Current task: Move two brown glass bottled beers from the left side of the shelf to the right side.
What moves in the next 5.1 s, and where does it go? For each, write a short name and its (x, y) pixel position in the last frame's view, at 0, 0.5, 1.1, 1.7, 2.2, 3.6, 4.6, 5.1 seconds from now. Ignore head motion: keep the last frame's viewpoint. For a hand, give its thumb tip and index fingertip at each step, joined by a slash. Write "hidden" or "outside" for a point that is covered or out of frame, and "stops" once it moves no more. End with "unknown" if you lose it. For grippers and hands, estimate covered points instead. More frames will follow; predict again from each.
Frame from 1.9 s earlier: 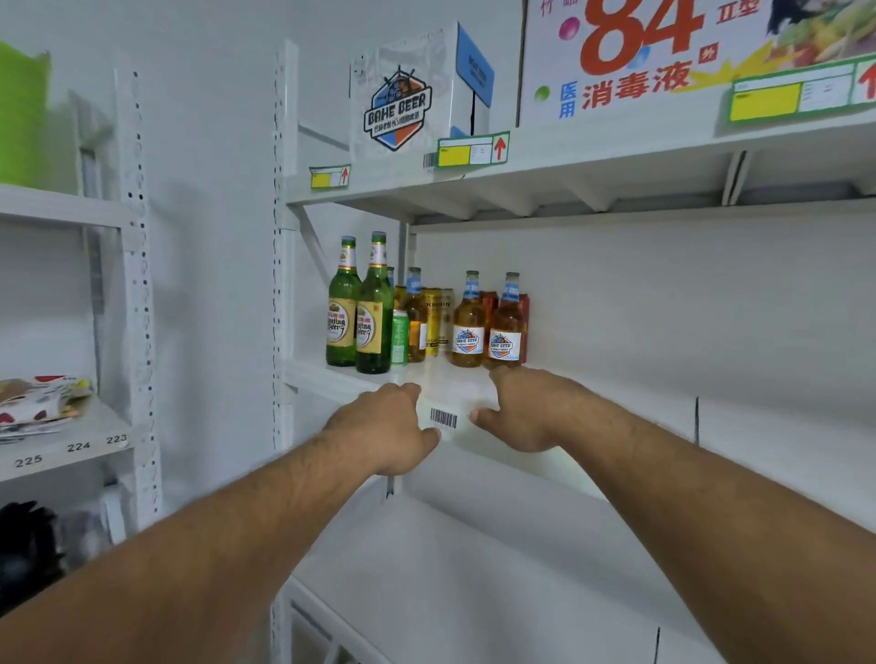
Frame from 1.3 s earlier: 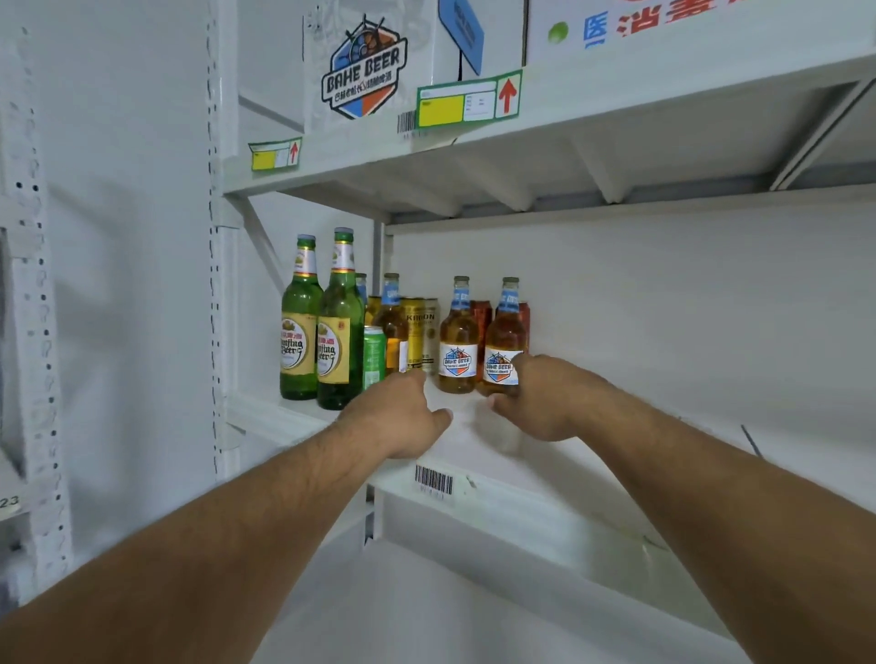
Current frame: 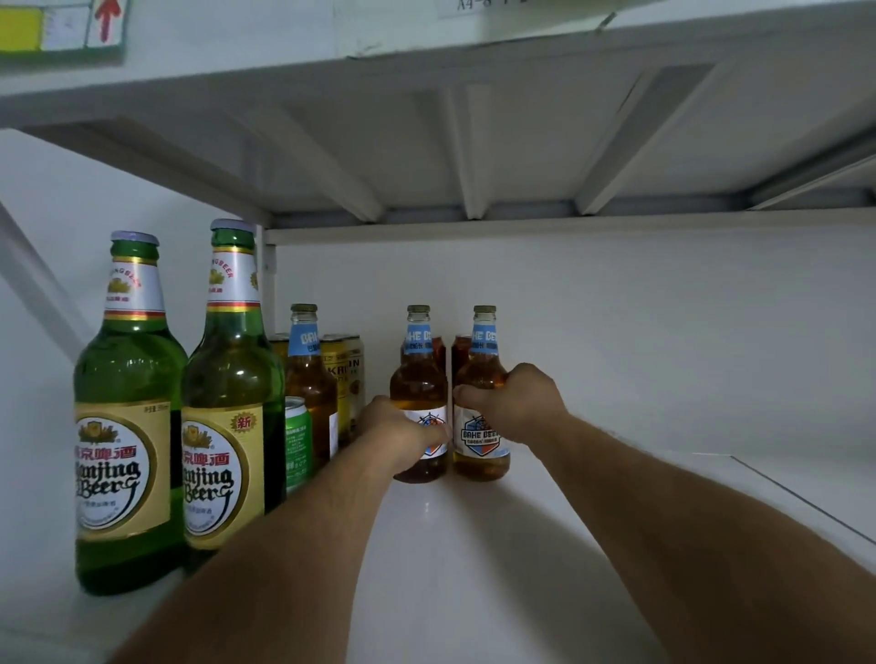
brown beer bottle with blue neck label: (419, 404) (451, 403) (641, 425) outside outside outside outside outside
brown beer bottle with blue neck label: (482, 403) (534, 389) (820, 398) outside outside outside outside outside
left hand: (453, 434)/(413, 415) (491, 429)/(459, 403) (659, 480)/(637, 453) outside outside outside outside outside
right hand: (458, 388)/(484, 392) (505, 369)/(547, 374) (767, 368)/(840, 364) outside outside outside outside outside

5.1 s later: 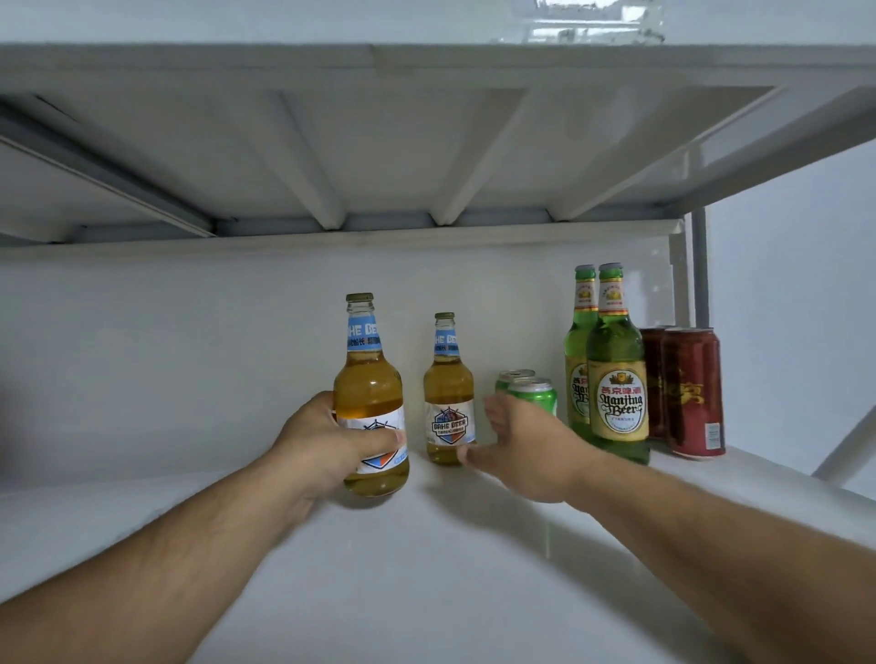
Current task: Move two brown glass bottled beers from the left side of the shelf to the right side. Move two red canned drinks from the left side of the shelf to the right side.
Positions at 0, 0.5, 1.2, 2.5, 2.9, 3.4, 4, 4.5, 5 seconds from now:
brown beer bottle with blue neck label: (370, 408) (452, 409) stops
left hand: (405, 439)/(381, 411) (488, 444)/(465, 421) (502, 442)/(471, 420) unknown
right hand: (458, 448)/(480, 442) (487, 457)/(516, 449) (489, 464)/(494, 460) outside unknown

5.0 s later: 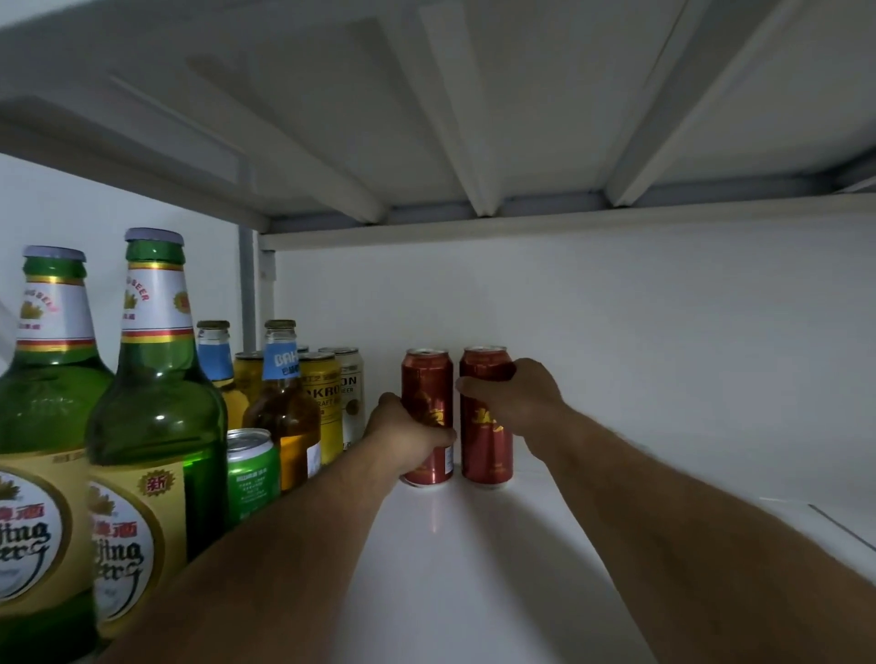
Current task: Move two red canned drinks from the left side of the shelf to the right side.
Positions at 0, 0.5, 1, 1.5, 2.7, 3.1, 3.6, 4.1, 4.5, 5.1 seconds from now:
tall red drink can: (427, 416) (516, 406) outside hidden hidden hidden outside outside hidden hidden
tall red drink can: (486, 415) (630, 393) outside hidden hidden hidden hidden hidden hidden hidden
left hand: (459, 441)/(422, 414) (547, 436)/(519, 407) outside/(869, 474) unknown
right hand: (459, 381)/(475, 388) (595, 343)/(613, 350) outside unknown

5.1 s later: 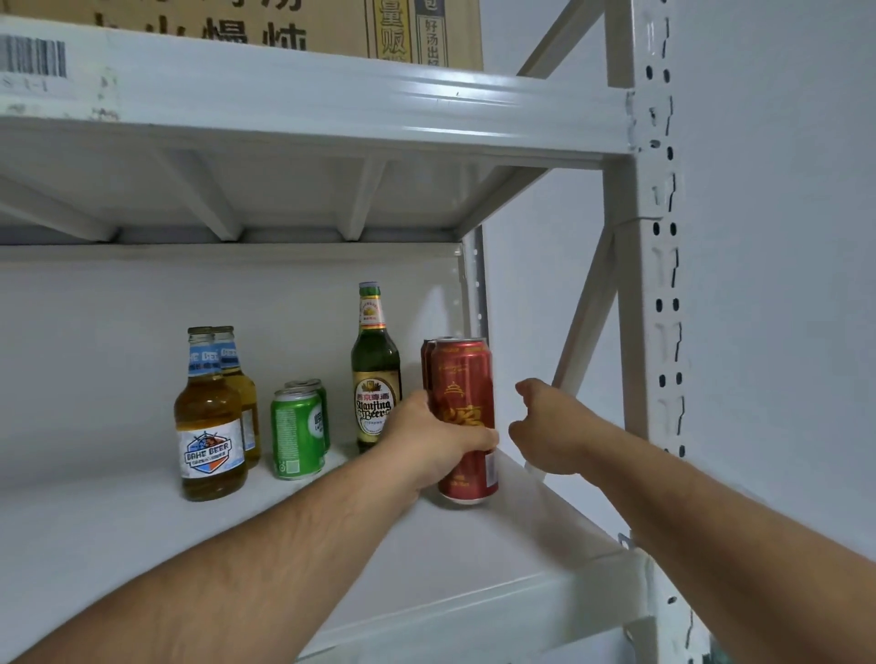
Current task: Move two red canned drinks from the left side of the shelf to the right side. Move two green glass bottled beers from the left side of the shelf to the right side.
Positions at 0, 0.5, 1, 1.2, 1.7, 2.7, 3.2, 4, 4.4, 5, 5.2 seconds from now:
left hand: (498, 442)/(464, 406) (517, 439)/(465, 408) (490, 469)/(445, 416) (434, 501)/(397, 435) outside unknown
right hand: (520, 420)/(520, 391) (530, 432)/(523, 391) (521, 452)/(516, 411) (506, 472)/(493, 430) outside unknown

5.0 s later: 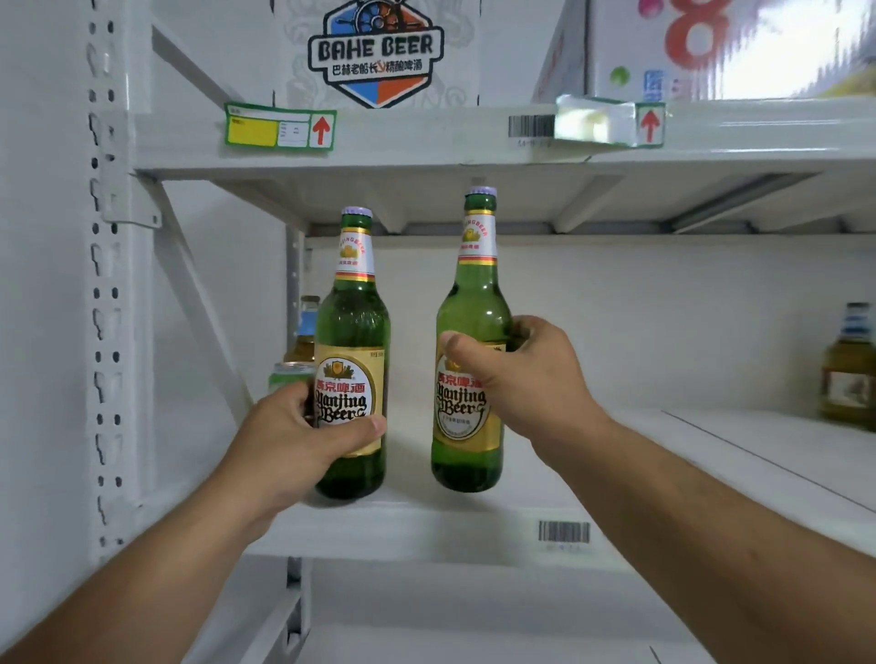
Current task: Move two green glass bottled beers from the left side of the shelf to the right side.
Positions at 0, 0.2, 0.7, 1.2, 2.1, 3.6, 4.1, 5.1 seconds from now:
green Yanjing beer bottle: (350, 370) (465, 386) outside outside outside outside outside outside
green Yanjing beer bottle: (471, 353) (618, 367) outside outside outside outside outside outside
left hand: (383, 428)/(363, 395) (495, 459)/(461, 414) outside outside outside outside outside outside
right hand: (442, 332)/(472, 331) (579, 342)/(604, 337) outside outside outside outside outside outside

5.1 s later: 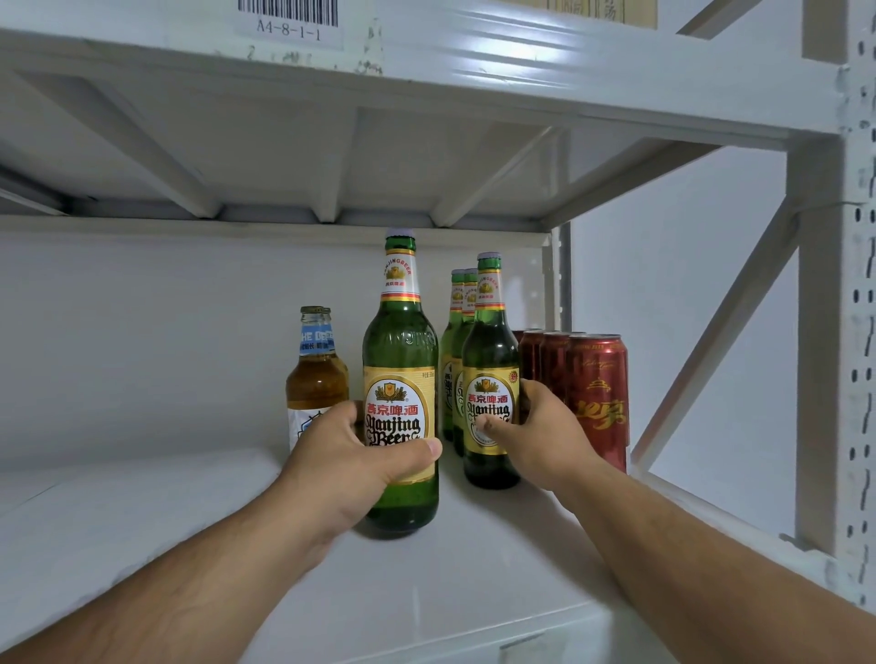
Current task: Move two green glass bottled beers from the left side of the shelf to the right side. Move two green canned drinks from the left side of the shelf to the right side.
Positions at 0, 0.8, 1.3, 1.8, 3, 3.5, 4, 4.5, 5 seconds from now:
green Yanjing beer bottle: (400, 398) (407, 392) (497, 381) (522, 390) (546, 387) hidden hidden hidden hidden
green Yanjing beer bottle: (490, 382) (524, 366) (644, 355) (644, 355) (644, 355) hidden hidden hidden hidden
left hand: (442, 453)/(404, 418) (439, 454)/(404, 418) (525, 442)/(473, 404) (549, 440)/(495, 412) (386, 538)/(308, 452) unknown
right hand: (479, 415)/(497, 388) (483, 411)/(499, 389) (543, 374)/(527, 364) (588, 382)/(568, 374) (504, 476)/(485, 418) unknown

